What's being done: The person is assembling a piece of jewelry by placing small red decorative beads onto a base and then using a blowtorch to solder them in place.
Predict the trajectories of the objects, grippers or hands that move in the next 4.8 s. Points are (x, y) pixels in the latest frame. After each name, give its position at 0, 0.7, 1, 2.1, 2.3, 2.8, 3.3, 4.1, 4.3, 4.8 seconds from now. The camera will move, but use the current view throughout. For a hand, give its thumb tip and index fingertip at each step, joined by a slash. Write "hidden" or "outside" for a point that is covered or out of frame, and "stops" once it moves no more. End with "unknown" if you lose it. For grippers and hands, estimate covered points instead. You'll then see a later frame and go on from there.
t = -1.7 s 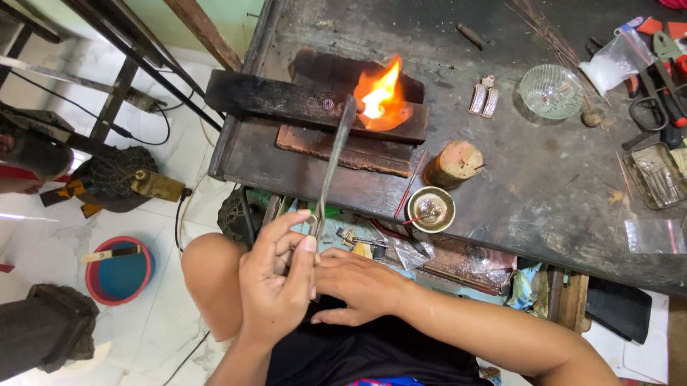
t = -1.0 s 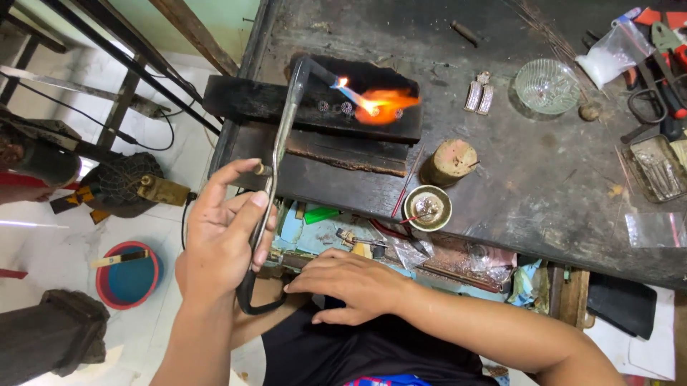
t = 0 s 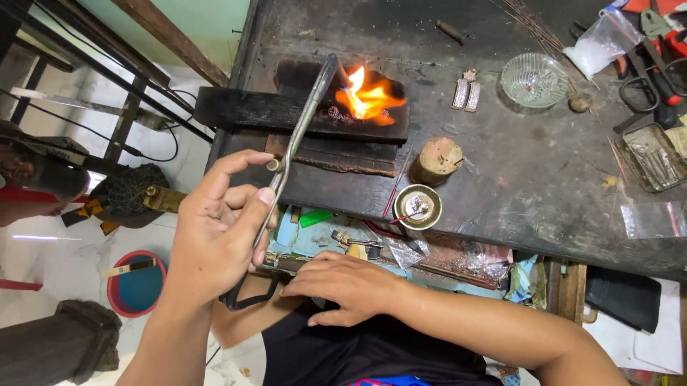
metal blowtorch: (290, 153) (343, 169) (343, 170) (336, 175) (339, 178) (347, 180) (347, 175) (338, 172) stops
left hand: (269, 192)/(272, 164) (309, 234)/(315, 205) (315, 235)/(319, 206) (314, 242)/(315, 210) (316, 242)/(319, 213) (322, 242)/(327, 214) (322, 239)/(328, 211) (316, 234)/(317, 203) (317, 235)/(318, 204) (316, 239)/(320, 208)
right hand: (306, 323)/(283, 295) (308, 325)/(286, 296) (306, 337)/(295, 310) (309, 360)/(282, 321) (309, 363)/(279, 314) (309, 359)/(280, 308) (311, 358)/(273, 294) (312, 361)/(278, 310) (311, 357)/(280, 306) (311, 354)/(283, 305)

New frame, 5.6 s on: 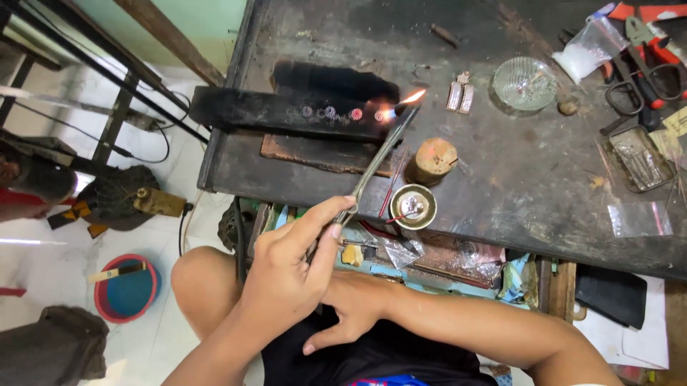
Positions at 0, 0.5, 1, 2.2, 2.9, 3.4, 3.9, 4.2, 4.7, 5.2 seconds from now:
metal blowtorch: (367, 175) (334, 151) (320, 157) (352, 177) (362, 173) (321, 145) (307, 158) (313, 167) (337, 177) (358, 185)
left hand: (334, 229)/(350, 200) (308, 202)/(316, 173) (297, 215)/(299, 183) (320, 238)/(329, 211) (325, 224)/(344, 199) (294, 190)/(300, 158) (284, 214)/(284, 181) (292, 226)/(291, 192) (308, 243)/(313, 215) (322, 247)/(331, 222)
right hand: (309, 348)/(281, 297) (306, 349)/(269, 298) (308, 347)/(274, 294) (306, 346)/(277, 290) (306, 348)/(278, 298) (304, 349)/(264, 293) (305, 346)/(268, 291) (305, 347)/(277, 294) (305, 347)/(285, 302) (305, 345)/(278, 295)

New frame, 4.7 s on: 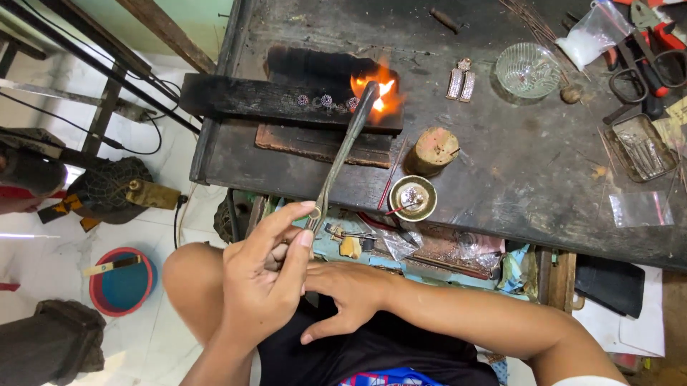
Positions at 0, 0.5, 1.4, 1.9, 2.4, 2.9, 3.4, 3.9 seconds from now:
metal blowtorch: (335, 168) (356, 177) (382, 189) (334, 174) (284, 153) (288, 134) (317, 131) (362, 155)
left hand: (306, 237)/(310, 208) (320, 240)/(329, 215) (340, 253)/(356, 229) (312, 242)/(313, 212) (269, 198)/(264, 171) (269, 175)/(265, 147) (293, 177)/(296, 146) (324, 208)/(342, 181)
right hand: (305, 341)/(282, 297) (304, 340)/(275, 290) (304, 342)/(292, 316) (304, 340)/(289, 297) (303, 339)/(265, 283) (306, 335)/(264, 280) (306, 334)/(266, 281) (303, 320)/(281, 291)

